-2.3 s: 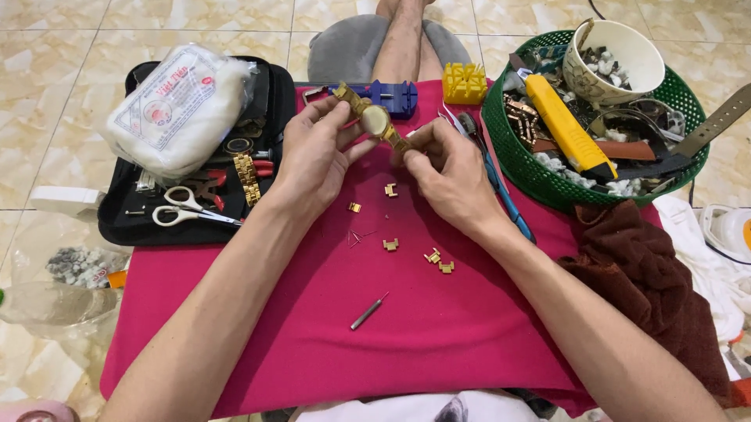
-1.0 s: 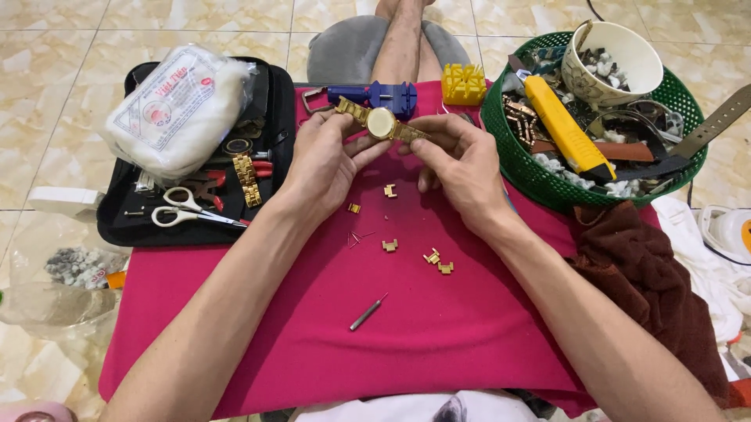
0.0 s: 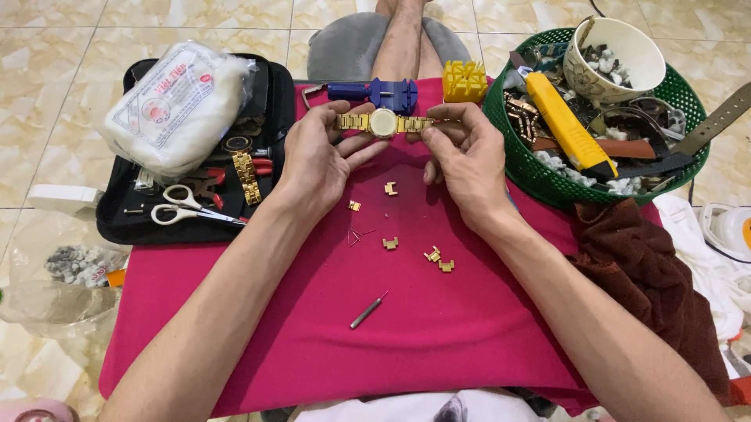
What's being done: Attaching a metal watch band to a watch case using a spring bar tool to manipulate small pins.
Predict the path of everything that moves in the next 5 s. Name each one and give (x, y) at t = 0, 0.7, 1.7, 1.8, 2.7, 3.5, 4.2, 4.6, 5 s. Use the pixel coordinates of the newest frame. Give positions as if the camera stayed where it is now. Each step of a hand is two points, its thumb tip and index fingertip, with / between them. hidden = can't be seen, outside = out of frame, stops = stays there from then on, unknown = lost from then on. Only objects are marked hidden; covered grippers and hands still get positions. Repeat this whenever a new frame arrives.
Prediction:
gold metal-band watch: (383, 122) (375, 136) (359, 133) (360, 137) (368, 142) (374, 143) (368, 145) stops
gold watch band link: (391, 243) (391, 243) (391, 243) (391, 243) (410, 133) (403, 141) stops
left hand: (335, 111)/(350, 104) (407, 163)/(396, 138) (388, 126)/(395, 130) (394, 129)/(398, 138) (394, 143)/(402, 134) (397, 148)/(401, 135) (394, 141)/(392, 137) stops
right hand: (428, 133)/(430, 115) (419, 140)/(419, 122) (392, 234)/(384, 224) (394, 245)/(380, 231) (415, 139)/(415, 131) (409, 151)/(407, 141) (369, 234)/(358, 227) (371, 226)/(374, 223) (373, 220)/(373, 218)

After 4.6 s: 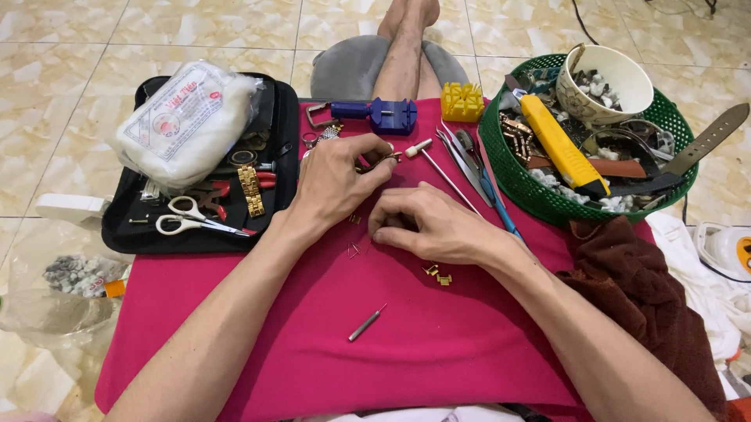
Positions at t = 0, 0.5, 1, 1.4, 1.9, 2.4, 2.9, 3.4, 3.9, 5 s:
gold metal-band watch: (368, 162) (368, 165) (375, 169) stops
gold watch band link: (397, 155) (398, 157) (399, 166) (402, 172) (402, 171) (403, 170) (403, 169) (404, 169) (398, 171) (395, 167)
thin metal link pin: (370, 243) (372, 235) (408, 156) (408, 156) (403, 164) (401, 167) hidden hidden hidden hidden
small white-headed hammer: (446, 177) (446, 177) (446, 177) (446, 177) (446, 177) (446, 177) (446, 177) (446, 177) (426, 154) (410, 167)
left hand: (395, 159)/(393, 154) (397, 160)/(395, 157) (398, 169)/(395, 166) (401, 173)/(400, 170) (405, 176)/(400, 174) (402, 175)/(399, 173) (402, 170)/(399, 168) (405, 170)/(399, 168) (399, 175)/(394, 170) (395, 174)/(390, 172)
right hand: (372, 238)/(375, 236) (373, 232)/(374, 231) (418, 159)/(405, 150) (420, 162)/(412, 153) (412, 167)/(409, 160) (406, 167)/(403, 159) (415, 166)/(414, 155) (420, 155)/(423, 149) (434, 164)/(445, 162) (422, 165)/(420, 172)

